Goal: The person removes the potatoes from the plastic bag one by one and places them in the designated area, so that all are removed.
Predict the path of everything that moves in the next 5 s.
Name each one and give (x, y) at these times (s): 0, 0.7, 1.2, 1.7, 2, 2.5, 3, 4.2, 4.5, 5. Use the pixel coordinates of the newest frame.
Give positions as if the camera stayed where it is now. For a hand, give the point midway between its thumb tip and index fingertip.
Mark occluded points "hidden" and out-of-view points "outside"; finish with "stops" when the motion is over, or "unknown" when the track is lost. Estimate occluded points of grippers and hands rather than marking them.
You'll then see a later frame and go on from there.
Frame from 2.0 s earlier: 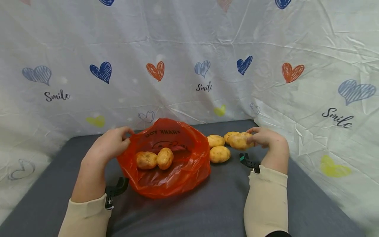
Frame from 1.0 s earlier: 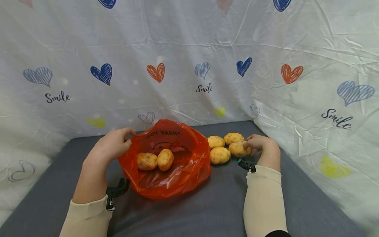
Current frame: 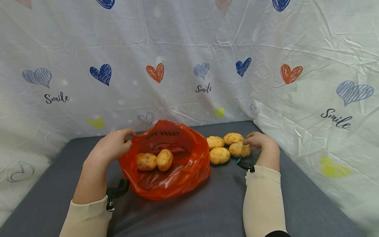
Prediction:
yellow potato: (165, 160) (165, 160) (165, 160) (165, 160) (165, 160) (163, 160) (164, 158) (177, 134) (183, 133) (183, 138)
right hand: (244, 141) (230, 128) (195, 124) (165, 143) (162, 155) (159, 167) (160, 164) (175, 134) (183, 131) (186, 139)

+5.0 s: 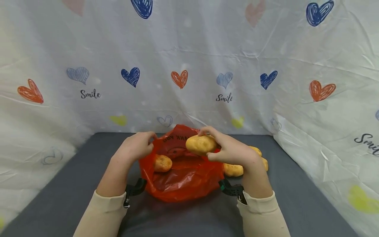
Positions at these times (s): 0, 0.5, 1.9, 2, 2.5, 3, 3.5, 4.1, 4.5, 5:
yellow potato: (201, 145) (207, 145) (240, 156) (239, 157) (229, 173) (231, 179) (230, 179) (234, 182) stops
right hand: (203, 145) (206, 144) (239, 155) (238, 159) (230, 173) (233, 180) (234, 181) (233, 166) (230, 147) (198, 152)

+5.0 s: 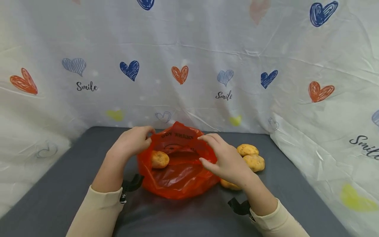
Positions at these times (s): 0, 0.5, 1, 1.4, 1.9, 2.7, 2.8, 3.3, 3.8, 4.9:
yellow potato: (159, 159) (159, 159) (159, 159) (159, 160) (160, 163) (160, 165) (160, 164) (165, 157) (171, 158) (212, 153)
right hand: (198, 150) (175, 158) (159, 161) (158, 163) (156, 166) (155, 166) (155, 166) (162, 156) (173, 156) (214, 151)

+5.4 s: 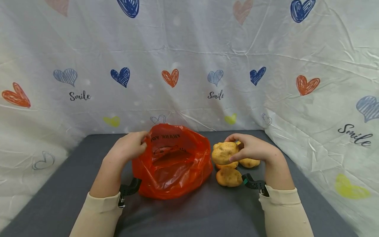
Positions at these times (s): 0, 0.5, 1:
yellow potato: (225, 153) (243, 157) (253, 165)
right hand: (226, 153) (244, 155) (256, 161)

